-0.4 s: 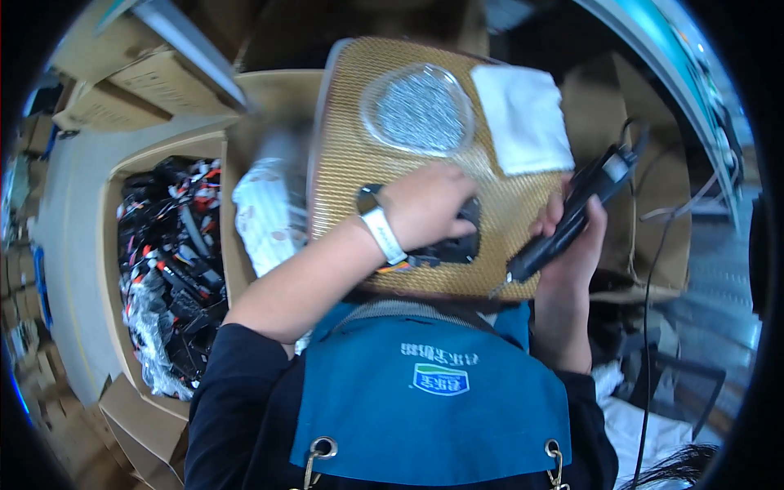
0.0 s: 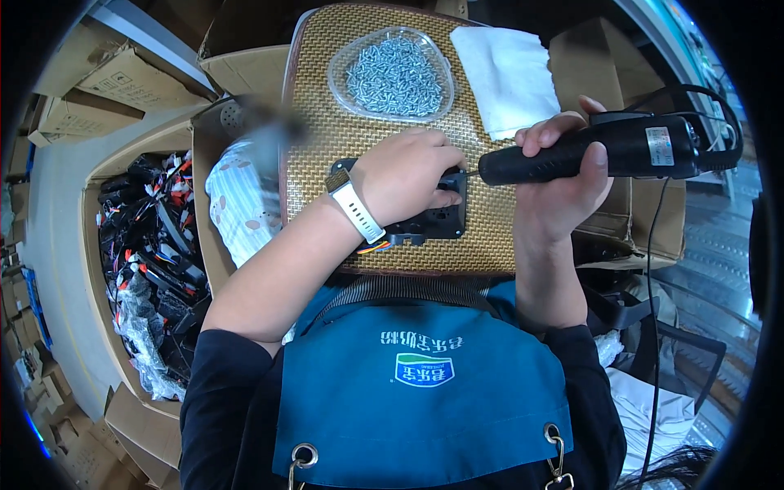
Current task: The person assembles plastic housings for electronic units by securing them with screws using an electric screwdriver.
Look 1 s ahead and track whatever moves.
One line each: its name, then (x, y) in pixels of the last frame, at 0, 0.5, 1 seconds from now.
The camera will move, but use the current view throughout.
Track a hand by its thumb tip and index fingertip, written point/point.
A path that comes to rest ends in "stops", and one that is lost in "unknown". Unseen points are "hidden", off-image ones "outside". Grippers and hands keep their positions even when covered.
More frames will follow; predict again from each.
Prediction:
black electric screwdriver: (594, 149) (575, 135) (568, 123)
right hand: (600, 145)/(579, 95) (560, 144)/(545, 83) (551, 140)/(525, 78)

